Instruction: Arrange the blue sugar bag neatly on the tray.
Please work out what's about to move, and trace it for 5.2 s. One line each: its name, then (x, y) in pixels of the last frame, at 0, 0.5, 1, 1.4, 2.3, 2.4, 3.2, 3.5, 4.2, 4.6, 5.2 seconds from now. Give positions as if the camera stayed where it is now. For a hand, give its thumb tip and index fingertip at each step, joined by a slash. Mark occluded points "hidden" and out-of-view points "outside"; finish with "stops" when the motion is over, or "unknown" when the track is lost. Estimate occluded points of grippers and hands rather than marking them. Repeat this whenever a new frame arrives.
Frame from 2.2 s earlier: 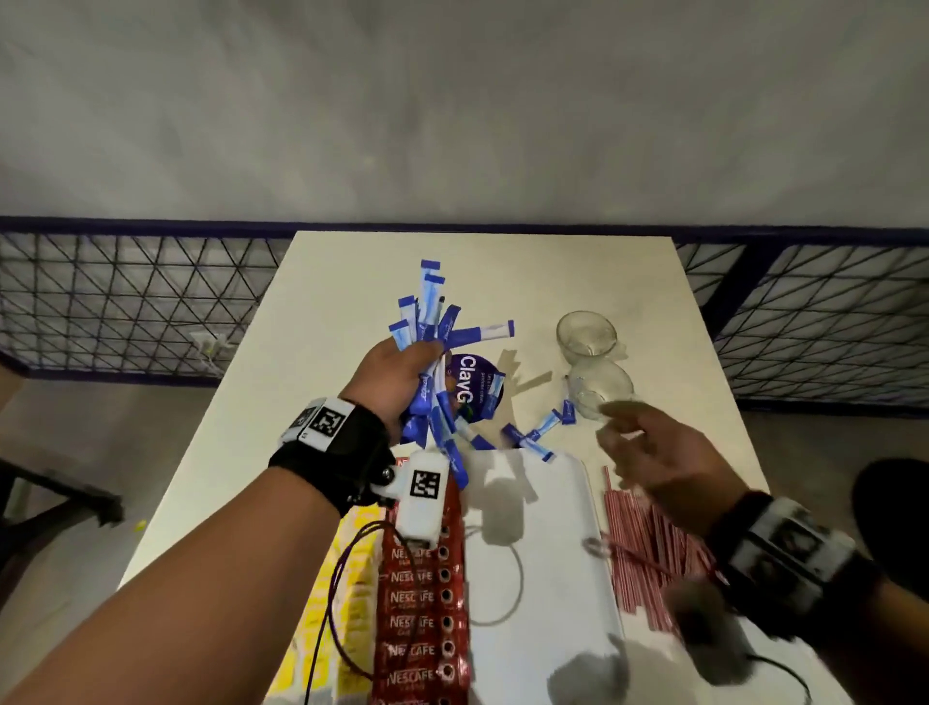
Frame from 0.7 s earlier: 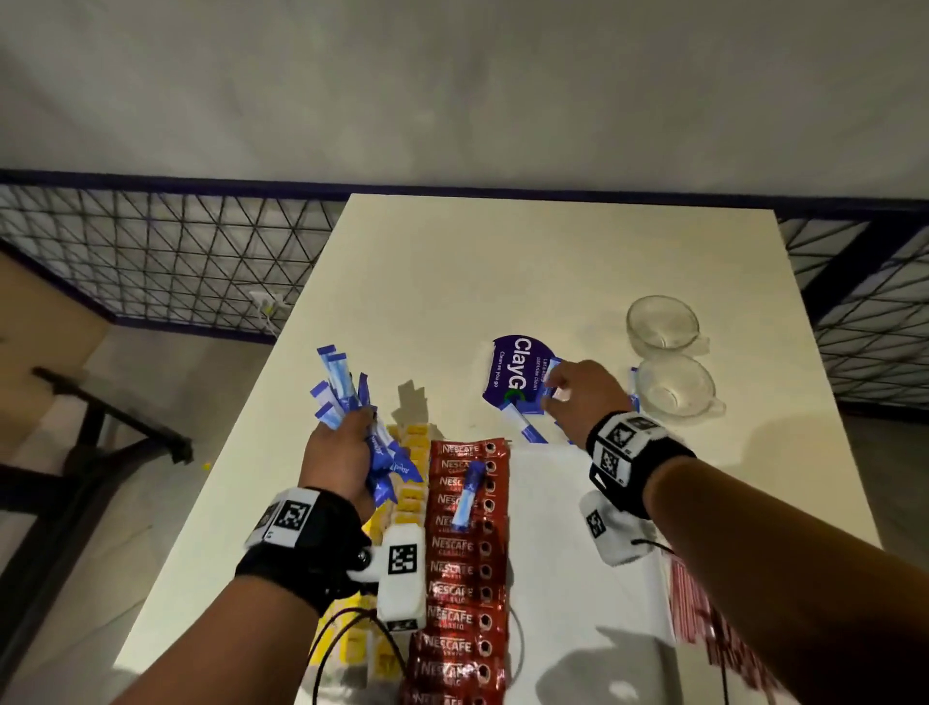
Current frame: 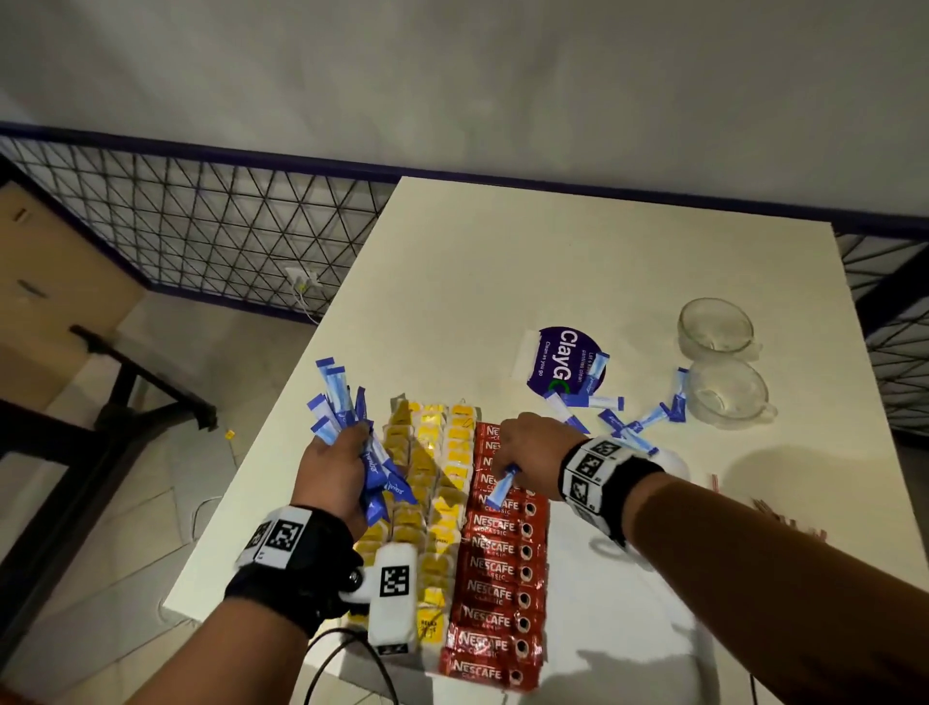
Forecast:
bunch of blue sugar sachets: (359, 443) (368, 437) (438, 431) (536, 440) (436, 460) (435, 460) (491, 487) (518, 482) (458, 483) (432, 482) (424, 484)
blue sugar sachet: (504, 487) (497, 484) (572, 392) (590, 407) (579, 446) stops
blue sugar sachet: hidden hidden hidden hidden hidden hidden (523, 422) (582, 402) (581, 464) (578, 459) (576, 458)
left hand: (363, 424)/(371, 422) (372, 418)/(384, 415) (445, 411)/(458, 417) (555, 420)/(566, 412) (442, 442)/(453, 446) (441, 442)/(452, 445) (506, 466)/(503, 486) (543, 465)/(557, 487) (475, 466)/(493, 471) (448, 465)/(468, 476) (438, 468)/(457, 477)
right hand: (515, 472)/(493, 475) (513, 470)/(492, 469) (565, 389)/(578, 376) (596, 396)/(588, 408) (600, 443)/(604, 452) (598, 439)/(605, 451) (545, 396)/(540, 391) (608, 385)/(605, 391) (616, 465)/(609, 470) (607, 452)/(607, 470) (600, 452)/(609, 468)

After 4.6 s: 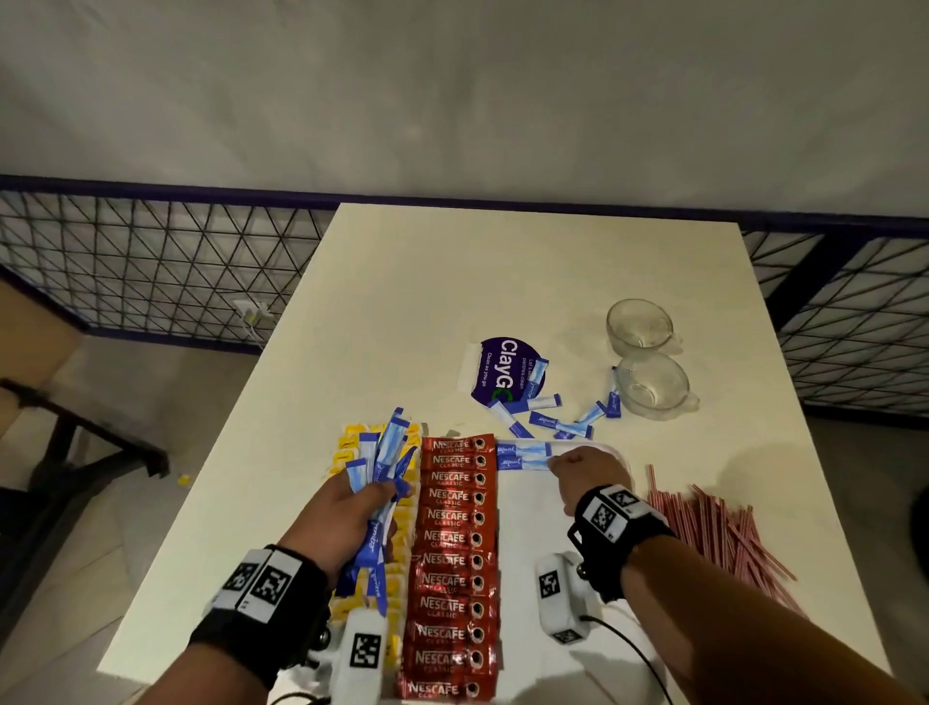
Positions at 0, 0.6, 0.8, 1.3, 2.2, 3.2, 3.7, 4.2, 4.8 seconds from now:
bunch of blue sugar sachets: (373, 501) (365, 504) (365, 504) (366, 506) (435, 509) (394, 503) (386, 510) (384, 510) (375, 471)
blue sugar sachet: hidden hidden hidden hidden (476, 445) (538, 470) (522, 486) (519, 477) (509, 480)
left hand: (389, 483)/(409, 492) (379, 487)/(399, 494) (379, 487)/(400, 497) (378, 490)/(398, 502) (458, 489)/(465, 492) (421, 470)/(417, 495) (406, 495)/(408, 512) (401, 492)/(405, 512) (387, 447)/(394, 463)
right hand: (549, 453)/(550, 471) (545, 454)/(555, 469) (544, 457)/(551, 472) (545, 457)/(550, 471) (485, 446)/(503, 449) (567, 463)/(563, 467) (547, 474)/(554, 490) (544, 467)/(556, 487) (496, 438)/(519, 470)

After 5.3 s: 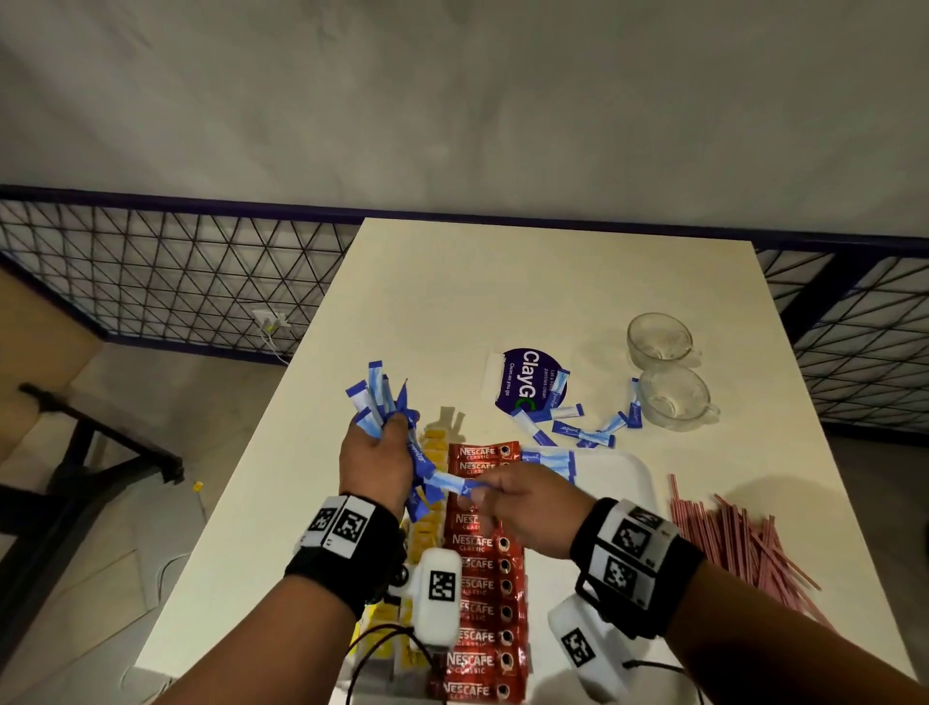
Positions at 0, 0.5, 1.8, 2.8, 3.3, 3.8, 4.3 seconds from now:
bunch of blue sugar sachets: (393, 440) (446, 472) (440, 491) (425, 492) (425, 492) (465, 506) (426, 506)
blue sugar sachet: (453, 483) (573, 444) (555, 509) (547, 497) stops
blue sugar sachet: hidden hidden hidden hidden hidden (497, 458) (540, 462)
left hand: (396, 416)/(410, 422) (464, 447)/(481, 454) (454, 466)/(453, 486) (442, 473)/(438, 491) (440, 473)/(435, 500) (485, 490)/(478, 508) (446, 486)/(437, 515)
right hand: (468, 488)/(472, 518) (541, 452)/(546, 452) (576, 506)/(585, 510) (561, 484)/(582, 494) (562, 480)/(583, 497) (502, 447)/(509, 441) (568, 452)/(559, 456)

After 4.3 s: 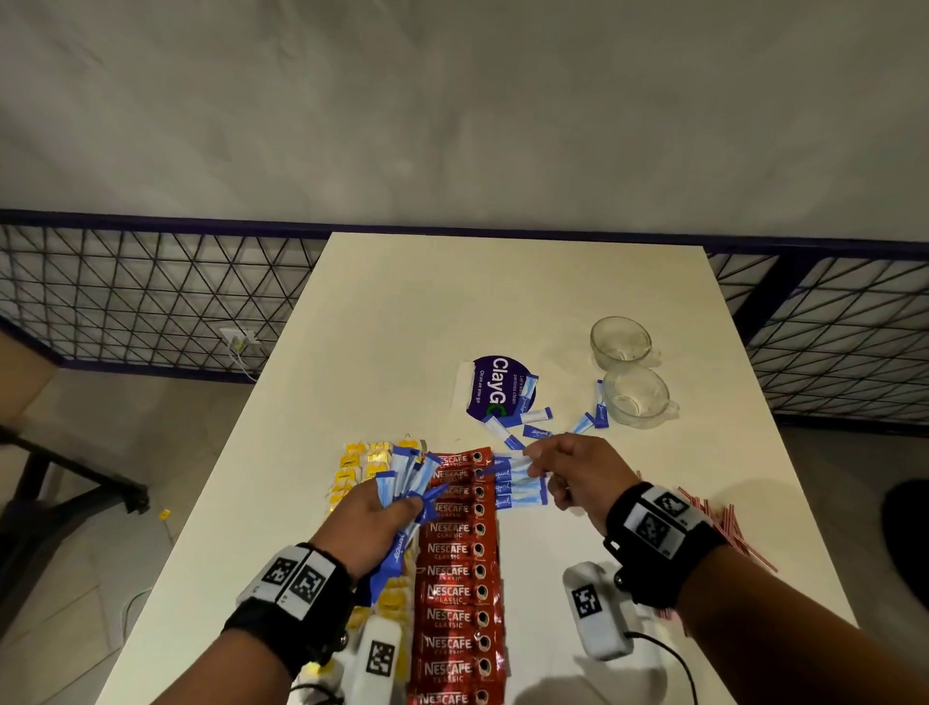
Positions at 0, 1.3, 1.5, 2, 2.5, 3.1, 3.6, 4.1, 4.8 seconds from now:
bunch of blue sugar sachets: (398, 516) (388, 521) (388, 520) (387, 524) (387, 524) (392, 522) (387, 518) (406, 519) (480, 532)
blue sugar sachet: (508, 465) (519, 516) (515, 516) (507, 516) (508, 516) stops
blue sugar sachet: hidden hidden hidden hidden hidden hidden (440, 486) (457, 481) (562, 549)
left hand: (417, 495)/(408, 524) (404, 501)/(403, 523) (405, 502)/(402, 526) (404, 504)/(400, 525) (402, 503)/(406, 521) (406, 502)/(404, 528) (413, 497)/(423, 512) (427, 503)/(437, 509) (504, 517)/(517, 511)
right hand: (535, 455)/(527, 459) (533, 506)/(553, 511) (521, 507)/(525, 496) (511, 504)/(502, 481) (515, 500)/(506, 476) (485, 480)/(482, 472) (454, 475)/(458, 482) (483, 464)/(483, 478) (516, 511)/(505, 465)

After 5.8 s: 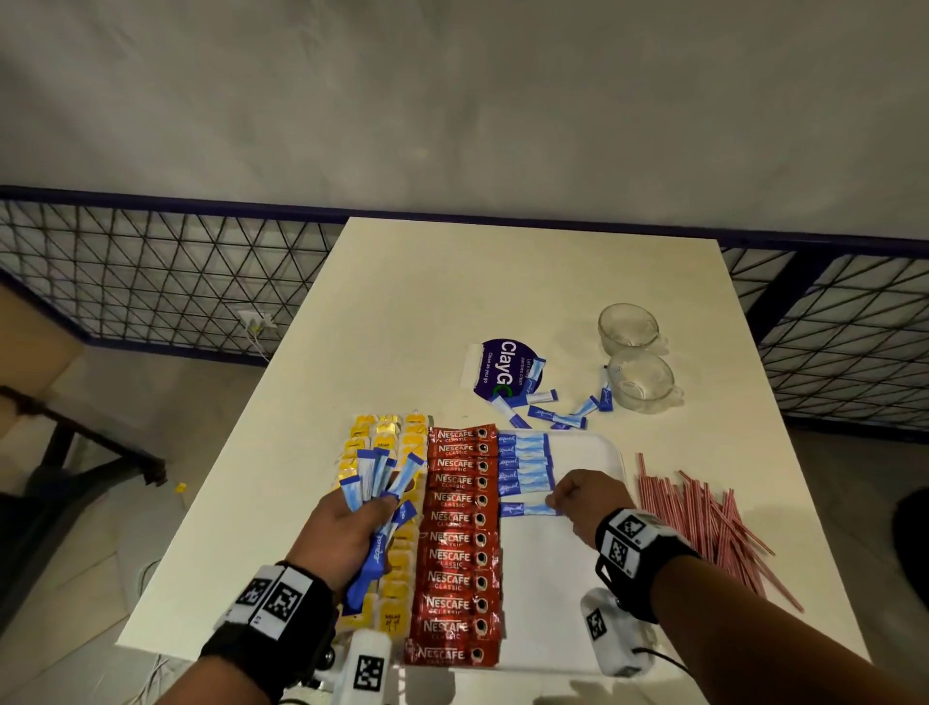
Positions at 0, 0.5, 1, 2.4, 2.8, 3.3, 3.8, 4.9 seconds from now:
right hand: (549, 501)/(553, 507) (528, 501)/(545, 492) (527, 503)/(539, 492) (519, 497)/(524, 483) (513, 492)/(524, 481) (515, 490)/(516, 470) (528, 489)/(521, 481) (536, 499)/(549, 461)

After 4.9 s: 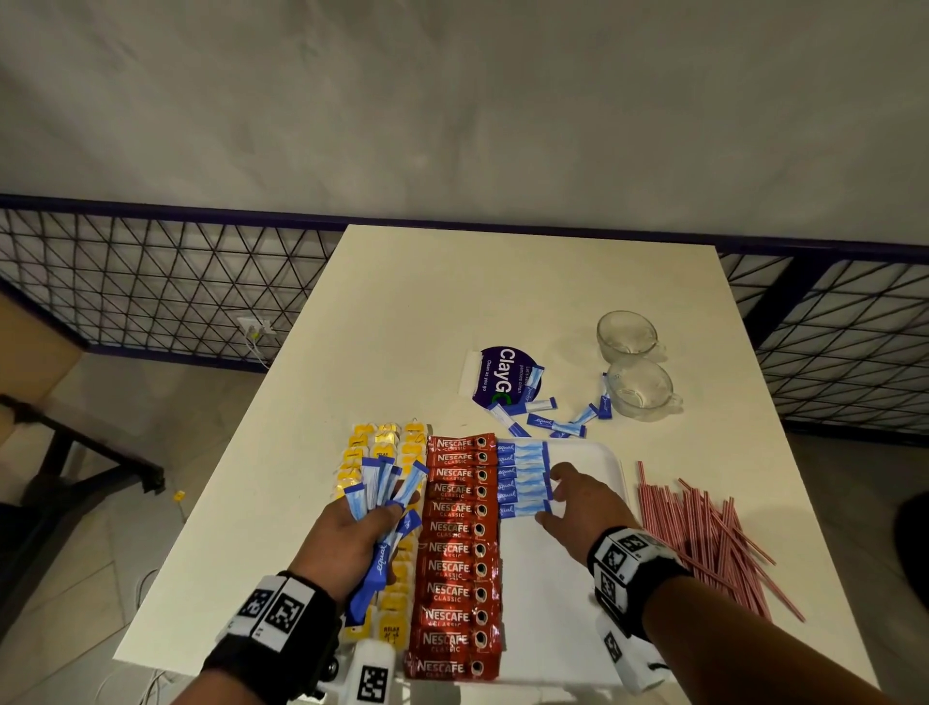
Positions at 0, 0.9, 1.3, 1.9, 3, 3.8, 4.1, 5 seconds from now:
bunch of blue sugar sachets: (379, 525) (377, 525) (381, 523) (423, 529) (393, 533) (384, 538) stops
blue sugar sachet: hidden hidden hidden (477, 477) (530, 534) (527, 526) stops
left hand: (394, 506)/(412, 500) (392, 508)/(407, 508) (396, 505)/(414, 501) (462, 505)/(450, 524) (417, 509)/(428, 506) (409, 515)/(421, 509) stops
right hand: (535, 509)/(549, 470) (527, 499)/(544, 465) (527, 495)/(544, 463) (500, 460)/(499, 465) (562, 534)/(555, 538) (556, 519)/(561, 531) (555, 519)/(558, 531) (560, 502)/(550, 493)

